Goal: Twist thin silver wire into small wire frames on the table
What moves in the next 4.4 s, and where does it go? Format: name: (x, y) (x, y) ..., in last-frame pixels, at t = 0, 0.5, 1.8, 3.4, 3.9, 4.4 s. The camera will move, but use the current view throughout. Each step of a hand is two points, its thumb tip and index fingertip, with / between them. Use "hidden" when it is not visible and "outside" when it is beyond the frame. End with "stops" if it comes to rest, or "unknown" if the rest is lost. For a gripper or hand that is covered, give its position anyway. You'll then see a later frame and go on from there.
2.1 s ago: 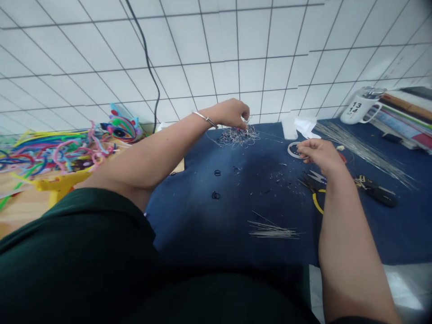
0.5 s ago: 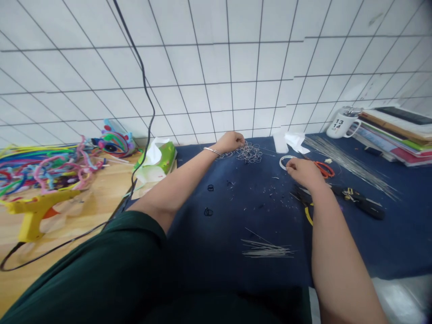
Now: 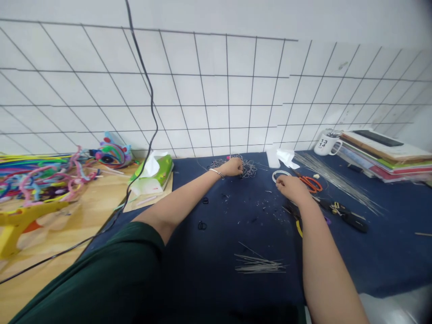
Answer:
small silver wire mesh frame: (243, 167) (241, 166) (238, 158) stops
bundle of short silver wires: (260, 265) (260, 265) (260, 265) (260, 265) (260, 265) (270, 261)
long thin silver wire: (265, 171) (263, 170) (261, 169) (351, 178) hidden hidden
right hand: (279, 185)/(279, 185) (279, 185)/(278, 185) (274, 188)/(275, 187) (372, 179)/(366, 178) unknown

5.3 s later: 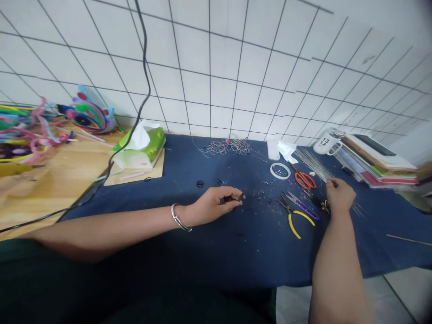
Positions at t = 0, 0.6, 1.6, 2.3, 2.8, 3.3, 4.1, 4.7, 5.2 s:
small silver wire mesh frame: (241, 147) (241, 147) (241, 147) (240, 145) (239, 144) (252, 138) (230, 153) (227, 155) (230, 165)
bundle of short silver wires: (238, 197) (234, 203) (227, 187) (242, 212) (246, 212) (246, 213) (238, 223) stops
left hand: (240, 203)/(241, 203) (232, 202)/(235, 203) (230, 189)/(228, 193) (231, 212)/(233, 213) (226, 215)/(233, 217) (225, 217)/(230, 218) (210, 155)/(209, 143) (201, 147)/(201, 144) (211, 158)/(211, 157)
right hand: (331, 183)/(329, 182) (234, 195)/(228, 170) (248, 205)/(247, 205) (244, 142)/(245, 138) (243, 143)/(244, 142) (252, 131)/(255, 129) (232, 148)/(233, 140) (232, 149)/(233, 149) (228, 153)/(228, 153)

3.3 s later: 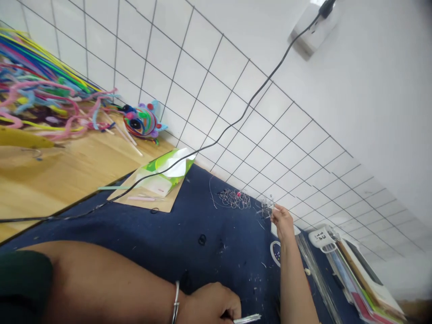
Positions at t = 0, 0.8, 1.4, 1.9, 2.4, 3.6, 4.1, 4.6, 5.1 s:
small silver wire mesh frame: (265, 209) (249, 227) (247, 229) (243, 238) (246, 232) (240, 236) (242, 233) (246, 225) (244, 224)
bundle of short silver wires: (243, 319) outside stops
left hand: outside (246, 240)/(244, 219) (238, 224)/(239, 220) (240, 236)/(239, 233) (235, 228)/(237, 224) (239, 230)/(238, 225) (239, 229)/(238, 225) (235, 221)/(235, 217) (234, 222)/(235, 219)
right hand: (272, 210)/(274, 206) (261, 232)/(260, 220) (259, 233)/(259, 230) (251, 231)/(250, 229) (257, 234)/(257, 231) (245, 235)/(244, 226) (248, 238)/(248, 227) (264, 237)/(262, 230) (257, 236)/(256, 230)

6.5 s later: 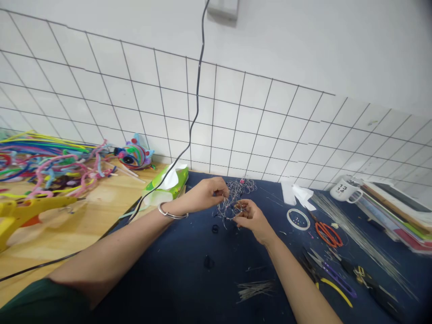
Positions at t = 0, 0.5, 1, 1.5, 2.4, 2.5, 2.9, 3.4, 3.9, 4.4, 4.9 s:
small silver wire mesh frame: (229, 206) (236, 201) (237, 200) (238, 204) (241, 200) (240, 199) (240, 195) (242, 196) (242, 197) (239, 200) (243, 199)
left hand: (222, 196)/(227, 198) (222, 199)/(225, 194) (226, 199)/(226, 197) (231, 203)/(229, 200) (227, 200)/(227, 198) (226, 198)/(226, 196) (225, 195)/(226, 193) (227, 198)/(229, 188) (228, 198)/(225, 195) (230, 200)/(228, 197) (229, 197)/(229, 189)
right hand: (238, 218)/(239, 203) (250, 208)/(251, 205) (253, 209)/(255, 198) (249, 208)/(250, 197) (255, 202)/(255, 196) (254, 203)/(255, 196) (253, 205)/(256, 198) (256, 206)/(259, 198) (256, 207)/(258, 199) (249, 209)/(251, 202) (258, 203)/(259, 201)

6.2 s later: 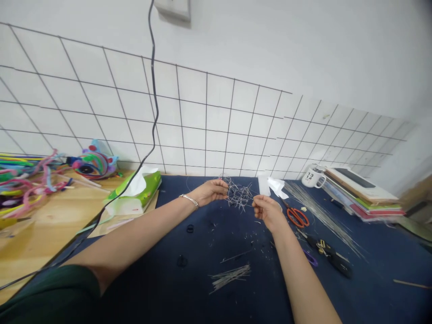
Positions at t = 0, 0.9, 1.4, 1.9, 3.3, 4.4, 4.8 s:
small silver wire mesh frame: (240, 196) (243, 172) (244, 183) stops
bundle of short silver wires: (230, 276) (230, 276) (230, 276) (230, 276) (234, 256) (230, 263) (233, 266)
small black loop: (190, 229) (190, 229) (190, 229) hidden (193, 237) (191, 244) (190, 262)
left hand: (228, 191)/(228, 187) (248, 164)/(251, 164) (244, 169)/(246, 168) (204, 233)/(208, 232) (177, 244)/(182, 241) (174, 246)/(178, 249) (168, 265)/(176, 272)
right hand: (258, 199)/(257, 199) (253, 209)/(249, 208) (252, 210)/(249, 210) (241, 252)/(238, 243) (239, 259)/(234, 263) (238, 252)/(235, 253) (253, 245)/(252, 242)

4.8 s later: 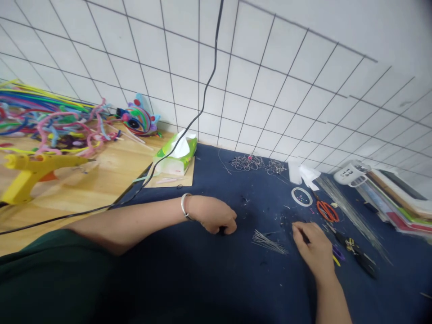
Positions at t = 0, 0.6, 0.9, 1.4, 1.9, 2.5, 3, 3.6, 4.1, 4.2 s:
small black loop: (225, 229) (226, 206) (227, 194) (224, 151) (253, 167) hidden hidden (219, 176) (294, 194) (296, 193)
small black loop: (222, 232) (222, 235) (230, 197) (227, 155) (254, 170) hidden hidden (223, 180) (297, 197) (298, 196)
small black loop: (180, 186) (180, 186) (180, 186) (180, 186) (180, 186) (180, 186) (184, 188) (228, 185) (307, 198) (307, 196)
left hand: (219, 230)/(226, 237) (218, 231)/(223, 240) (227, 202)/(233, 202) (227, 161)/(229, 156) (250, 179)/(255, 176) (188, 183)/(194, 186) (176, 189)/(184, 187) (223, 187)/(229, 186) (295, 199)/(302, 201) (297, 197)/(304, 200)
right hand: (296, 232)/(292, 229) (357, 239)/(353, 235) (369, 244)/(366, 240) unknown

